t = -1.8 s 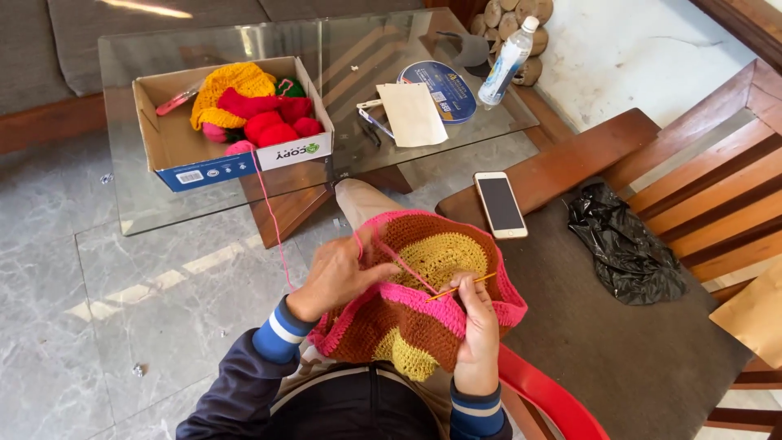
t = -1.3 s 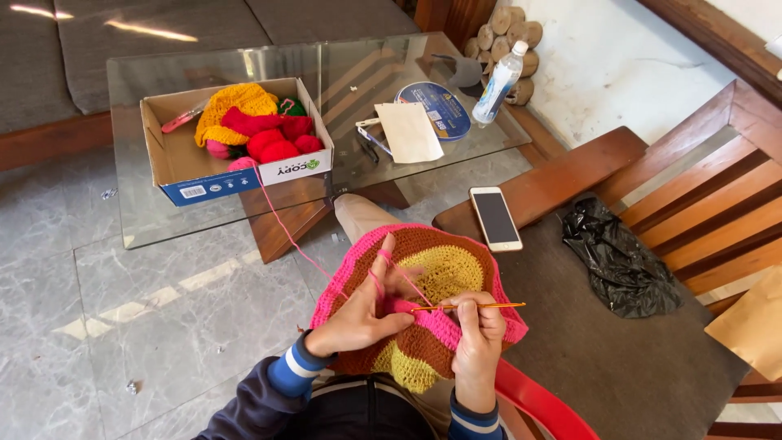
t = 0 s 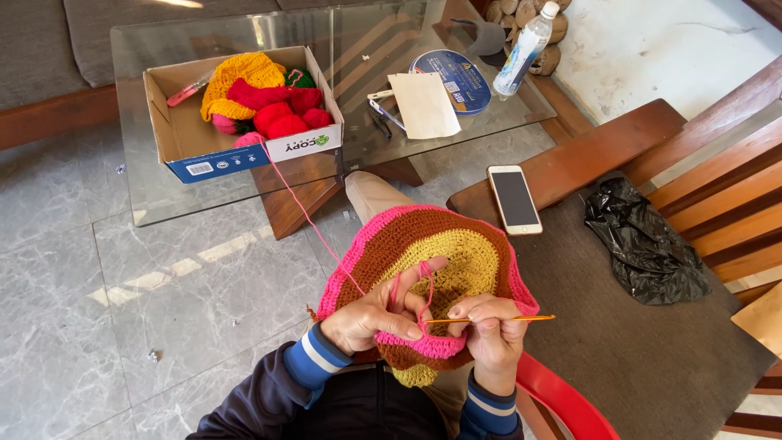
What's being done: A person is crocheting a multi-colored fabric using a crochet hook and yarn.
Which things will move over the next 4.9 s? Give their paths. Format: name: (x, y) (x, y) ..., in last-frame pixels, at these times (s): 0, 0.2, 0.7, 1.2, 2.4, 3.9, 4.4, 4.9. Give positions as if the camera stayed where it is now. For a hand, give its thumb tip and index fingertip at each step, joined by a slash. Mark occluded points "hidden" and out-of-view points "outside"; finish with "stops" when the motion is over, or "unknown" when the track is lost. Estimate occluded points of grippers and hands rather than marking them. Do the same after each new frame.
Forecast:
orange crochet hook: (491, 319) (492, 309) (483, 309) (473, 307) (478, 336) (448, 327) (472, 312) (472, 322)
pink yarn strand: (315, 229) (311, 228) (306, 226) (303, 227) (298, 224) (306, 230) (306, 226) (303, 222)
left hand: (417, 336)/(442, 262) (423, 328)/(431, 247) (426, 318)/(388, 230) (419, 329)/(408, 246) (409, 304)/(408, 263) (422, 318)/(409, 250) (426, 320)/(428, 281) (391, 278)/(388, 267)
right hand: (488, 319)/(474, 316) (492, 306)/(478, 308) (474, 303)/(459, 300) (468, 304)/(459, 296) (464, 319)/(462, 317) (437, 327)/(439, 315) (463, 305)/(453, 303) (475, 316)/(462, 320)

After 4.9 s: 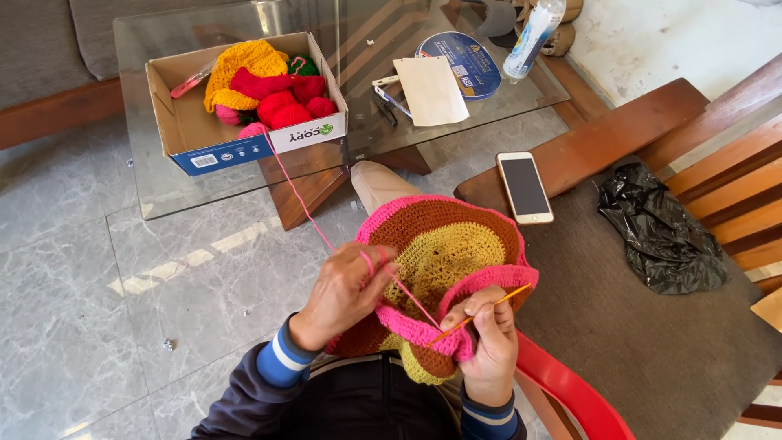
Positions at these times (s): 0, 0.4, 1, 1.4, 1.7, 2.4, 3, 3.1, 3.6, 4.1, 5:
orange crochet hook: (480, 314) (489, 316) (480, 331) (499, 322) (474, 309) (483, 298) (471, 336) (463, 342) (490, 333) (459, 310) (486, 317)
left hand: (397, 269)/(395, 258) (446, 333)/(407, 228) (425, 313)/(424, 237) (413, 315)/(434, 263) (440, 317)/(434, 249) (425, 321)/(437, 283) (427, 305)/(433, 279) (431, 306)/(427, 260) (421, 303)/(407, 303) (440, 309)/(412, 241) (429, 306)/(424, 249)
right hand: (483, 307)/(470, 312) (488, 309)/(481, 309) (476, 326)/(473, 315) (493, 313)/(488, 316) (468, 303)/(460, 300) (493, 293)/(477, 295) (452, 321)/(455, 311) (443, 327)/(448, 314) (476, 323)/(470, 317) (447, 303)/(446, 293) (478, 306)/(470, 308)

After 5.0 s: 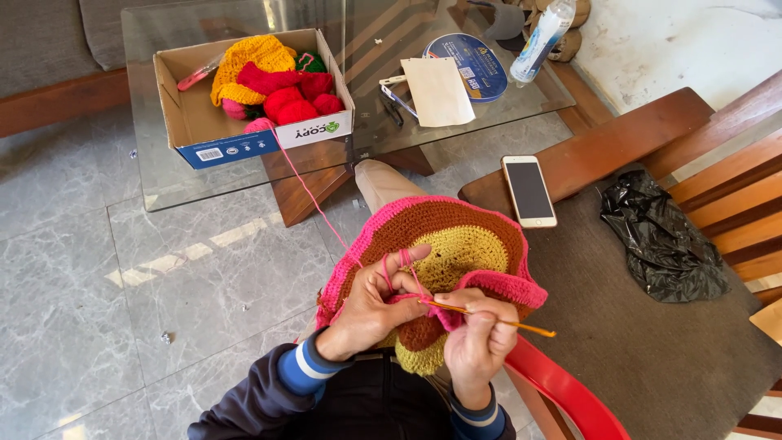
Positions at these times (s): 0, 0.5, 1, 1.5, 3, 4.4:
orange crochet hook: (489, 318) (472, 327) (495, 336) (482, 333) (491, 300) (499, 322)
left hand: (431, 305)/(428, 248) (434, 308)/(438, 255) (423, 305)/(436, 270) (432, 311)/(437, 257) (415, 290)/(422, 282) (420, 301)/(418, 256)
right hand: (481, 306)/(473, 308) (464, 327)/(465, 313) (489, 333)/(484, 321) (472, 331)/(471, 319) (496, 296)/(482, 302) (483, 314)/(474, 305)

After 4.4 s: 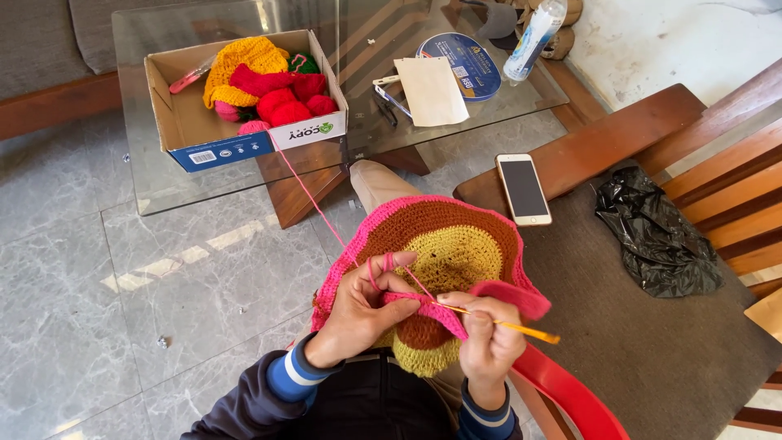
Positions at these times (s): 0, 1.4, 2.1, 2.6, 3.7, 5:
orange crochet hook: (495, 321) (494, 317) (465, 333) (496, 325) (489, 348) (500, 314)
left hand: (417, 301)/(414, 256) (374, 271)/(370, 297) (445, 316)/(387, 223) (427, 325)/(403, 227) (422, 316)/(407, 228) (423, 311)/(426, 249)
right hand: (479, 313)/(470, 304) (498, 312)/(486, 315) (453, 325)/(454, 313) (492, 313)/(481, 314) (476, 337)/(475, 324) (501, 312)/(488, 307)

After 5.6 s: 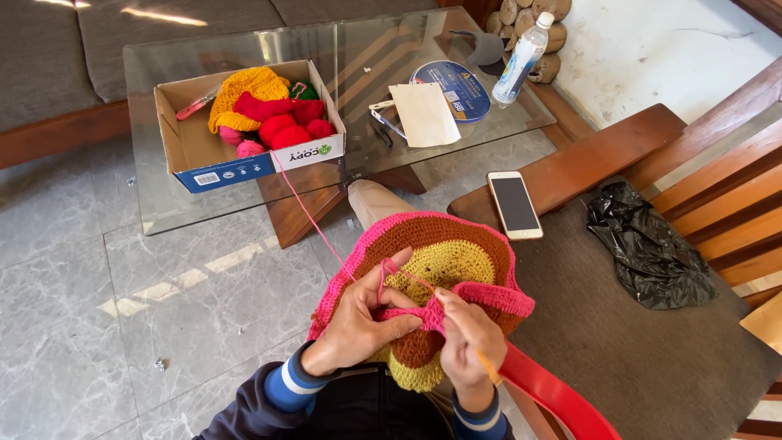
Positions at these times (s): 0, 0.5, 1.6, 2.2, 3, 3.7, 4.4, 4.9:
orange crochet hook: (464, 332) (483, 307) (482, 314) (484, 318) (465, 334) (478, 312) (457, 334) (473, 332)
left hand: (421, 321)/(407, 247) (416, 322)/(421, 272) (417, 316)/(416, 293) (401, 298)/(371, 318) (421, 319)/(413, 255) (422, 313)/(429, 306) (440, 325)/(408, 255) (430, 324)/(407, 246)
right hand: (451, 316)/(451, 305) (487, 305)/(470, 305) (481, 310)/(462, 309) (490, 313)/(473, 317) (455, 319)/(447, 316) (481, 310)/(467, 310) (441, 323)/(444, 312) (465, 327)/(457, 319)

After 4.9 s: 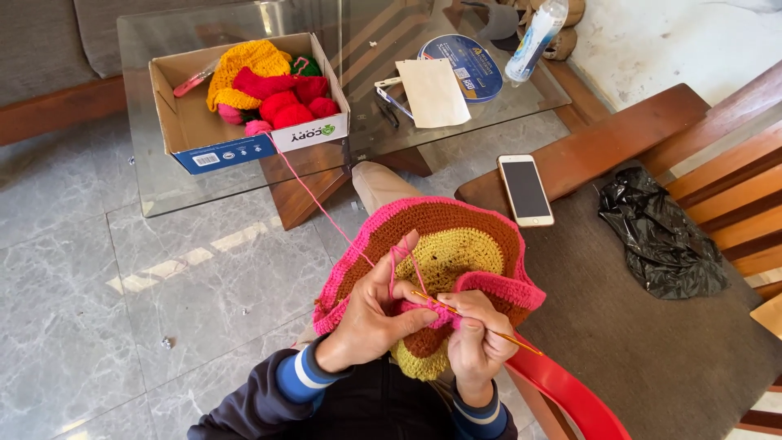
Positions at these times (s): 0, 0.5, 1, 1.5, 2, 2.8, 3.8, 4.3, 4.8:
orange crochet hook: (479, 323) (475, 327) (489, 338) (489, 316) (489, 314) (482, 296) (488, 305) (473, 303) (476, 300)
left hand: (435, 314)/(412, 233) (424, 308)/(428, 254) (427, 317)/(436, 273) (420, 314)/(428, 283) (420, 318)/(433, 275) (435, 316)/(437, 271) (431, 311)/(429, 301) (425, 317)/(434, 268) (361, 274)/(389, 225)
right hand: (471, 317)/(462, 310) (468, 318)/(463, 312) (480, 334)/(475, 323) (491, 314)/(473, 311) (485, 309)/(476, 309) (489, 292)/(471, 295) (493, 304)/(476, 305) (470, 299)/(458, 295) (470, 295)/(457, 294)

